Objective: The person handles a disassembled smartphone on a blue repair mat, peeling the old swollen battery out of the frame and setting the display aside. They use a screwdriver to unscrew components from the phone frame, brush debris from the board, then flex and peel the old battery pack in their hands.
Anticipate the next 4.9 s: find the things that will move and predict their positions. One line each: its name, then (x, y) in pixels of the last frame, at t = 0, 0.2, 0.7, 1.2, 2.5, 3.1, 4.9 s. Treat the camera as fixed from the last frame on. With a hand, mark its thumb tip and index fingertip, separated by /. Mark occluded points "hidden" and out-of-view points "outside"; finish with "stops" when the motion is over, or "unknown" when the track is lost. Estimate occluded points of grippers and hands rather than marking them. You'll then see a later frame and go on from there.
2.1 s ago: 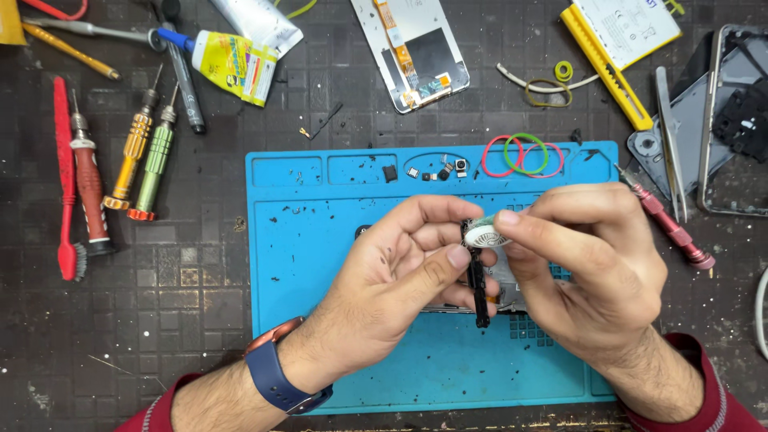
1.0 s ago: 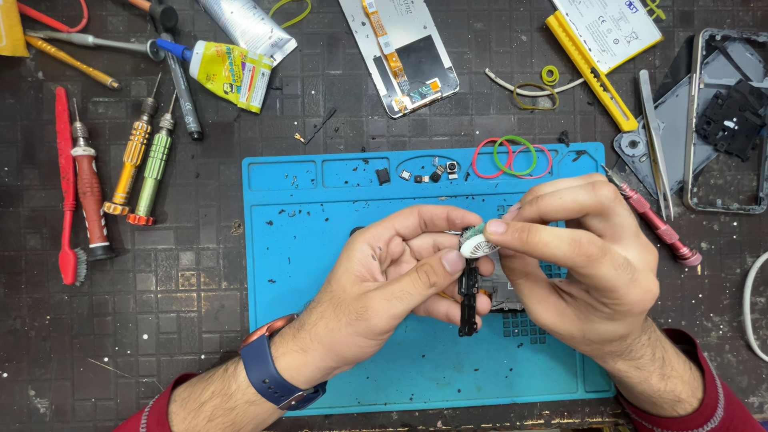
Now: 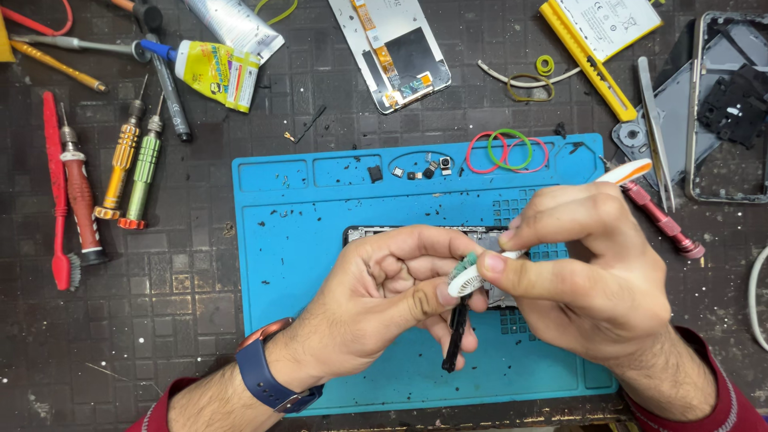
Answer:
white toothbrush with green bristles: (504, 256) (504, 271) (494, 231) (468, 215) (447, 224) (443, 226) hidden
black speaker module: (457, 328) (460, 325) (476, 285) (460, 239) (452, 240) (447, 241) (465, 251)
left hand: (454, 285)/(482, 256) (451, 294)/(482, 260) (449, 269)/(463, 229) (435, 254)/(415, 234) (436, 255)/(407, 235) (438, 253)/(409, 236) (435, 262)/(414, 232)
right hand: (485, 260)/(490, 264) (513, 239)/(527, 253) (508, 233)/(518, 225) (503, 226)/(499, 205) (491, 237)/(487, 219) (485, 239)/(479, 221) (736, 88)/(758, 65)

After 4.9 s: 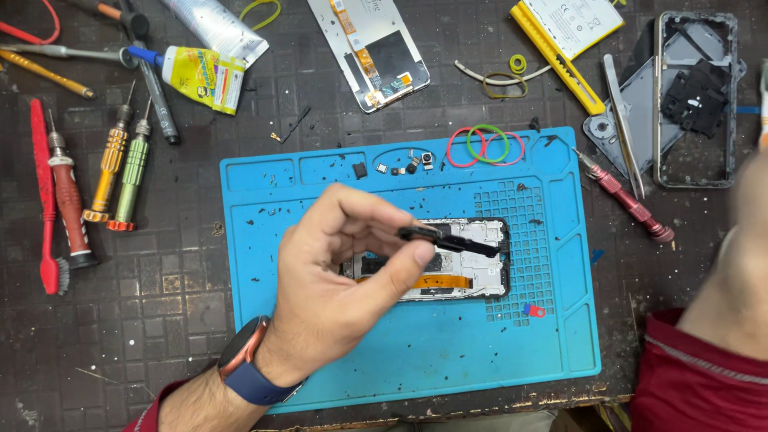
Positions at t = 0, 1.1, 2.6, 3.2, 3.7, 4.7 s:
black speaker module: (450, 241) (511, 165) (483, 202) (454, 209) (430, 219) (428, 218)
phone chassis with orange flex cable: (437, 262) (423, 262) (424, 283) (444, 292) stops
left hand: (421, 253)/(400, 225) (387, 309)/(375, 221) (391, 222)/(411, 183) (405, 250)/(436, 203) (412, 253)/(440, 201) (421, 238)/(443, 202)
right hand: (692, 79)/(712, 58) (511, 190)/(518, 133) (517, 184)/(520, 161) (483, 226)/(478, 187) (465, 235)/(454, 201) (467, 231)/(465, 209)

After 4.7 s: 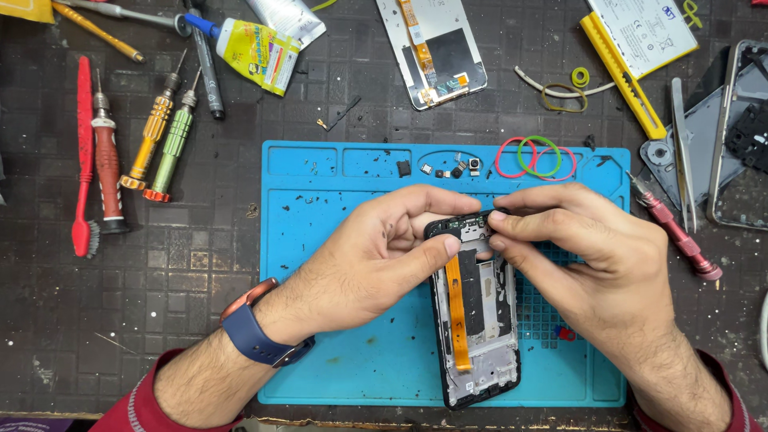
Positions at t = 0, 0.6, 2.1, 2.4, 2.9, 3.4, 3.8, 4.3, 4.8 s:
black speaker module: (466, 227) (485, 237) (511, 286) stops
phone chassis with orange flex cable: (473, 310) (478, 311) (465, 274) (453, 284) (445, 286) (430, 280) stops
pink precision screwdriver: (676, 230) (676, 230) hidden hidden (673, 184) outside (727, 132) (677, 139) (692, 148)
metal tweezers: (683, 155) (683, 155) (683, 155) (683, 155) (723, 124) (708, 151) stops
left hand: (454, 245)/(479, 211) (457, 253)/(473, 223) (462, 304)/(473, 228) (451, 333)/(473, 236) (442, 327)/(473, 237) (418, 231)/(398, 186) (312, 154)/(301, 143) (330, 169)/(320, 156) (330, 160)/(319, 149)
right hand: (500, 243)/(502, 221) (522, 243)/(515, 211) (638, 189)/(658, 183) (634, 202)/(657, 188) (676, 193)/(687, 186) outside/(731, 153) (725, 157)/(723, 108) (685, 161)/(676, 128) (680, 164)/(691, 134)

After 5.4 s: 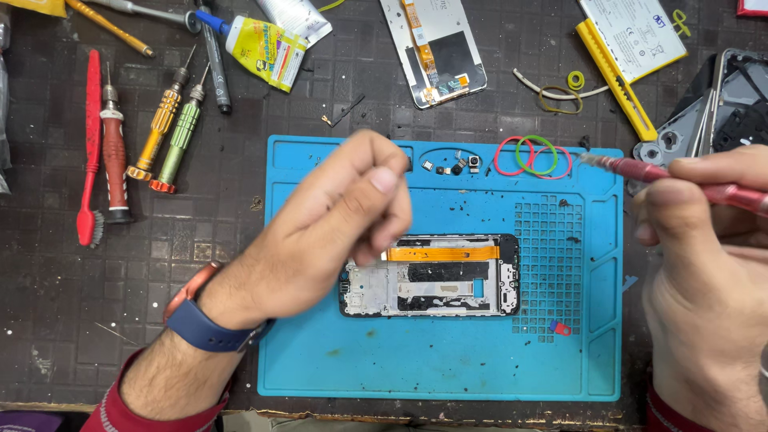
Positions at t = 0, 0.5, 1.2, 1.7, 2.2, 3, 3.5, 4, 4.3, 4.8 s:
pink precision screwdriver: (690, 184) (633, 235) (594, 268) (594, 267) (592, 267) (587, 262) (656, 274) (573, 261) (565, 257) (555, 260)
left hand: (384, 177)/(393, 200) (433, 214)/(435, 255) (448, 229)/(443, 264) (453, 234)/(442, 269) (456, 239)/(441, 266) (444, 222)/(451, 266) (479, 316)/(457, 269) (456, 332)/(470, 236) stops
right hand: (664, 183)/(675, 178) (656, 267)/(656, 230) (613, 283)/(621, 243) (613, 282)/(618, 242) (606, 281)/(615, 242) (604, 274)/(612, 248) (645, 288)/(645, 258) (556, 271)/(613, 236) (552, 262)/(625, 235) (557, 273)/(604, 250)

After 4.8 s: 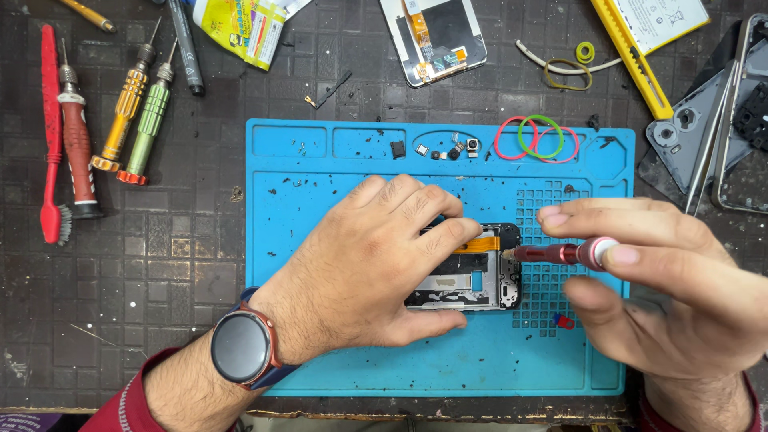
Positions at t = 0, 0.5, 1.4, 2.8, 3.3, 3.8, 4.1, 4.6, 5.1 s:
pink precision screwdriver: (560, 253) (566, 254) (565, 260) (565, 260) (558, 260) (569, 260) (564, 263) (574, 249) (574, 241)
left hand: (452, 323)/(470, 232) (453, 322)/(468, 234) (453, 323)/(466, 235) (452, 316)/(471, 238) (451, 315)/(471, 237) (452, 316)/(471, 238) (451, 315)/(468, 239) (438, 279)/(434, 212) (303, 179)/(298, 169)
right hand: (562, 267)/(614, 243) (563, 259)/(631, 253) (542, 258)/(613, 254) (543, 260)/(618, 257) (550, 253)/(615, 267) (545, 260)/(612, 275) (544, 264)/(611, 273) (554, 245)/(628, 253) (560, 237)/(632, 239)

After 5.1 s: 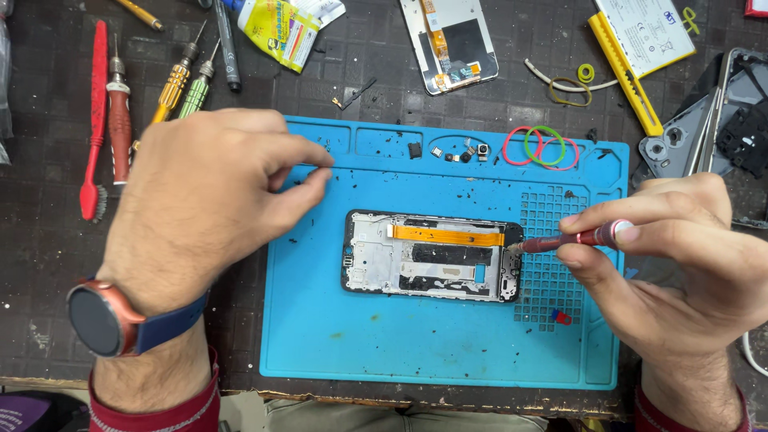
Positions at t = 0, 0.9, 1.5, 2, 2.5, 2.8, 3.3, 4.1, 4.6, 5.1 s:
pink precision screwdriver: (571, 240) (572, 240) (564, 237) (564, 241) (564, 246) (581, 250) (608, 256) (561, 255) (562, 253) (627, 256)
left hand: (323, 173)/(319, 164) (336, 176)/(320, 168) (376, 155)/(349, 162) (444, 246)/(425, 225) (440, 229)/(424, 220) (426, 216)/(405, 219) (412, 203)/(406, 213) (425, 222)/(422, 222) (429, 225)/(421, 223) (430, 221)/(441, 210)
right hand: (559, 237)/(624, 238) (559, 237)/(631, 242) (561, 239)/(611, 223) (559, 248)/(610, 231) (558, 246)/(605, 210) (577, 243)/(633, 211) (608, 250)/(690, 229) (585, 253)/(656, 253) (583, 251)/(656, 251) (627, 262)/(731, 210)

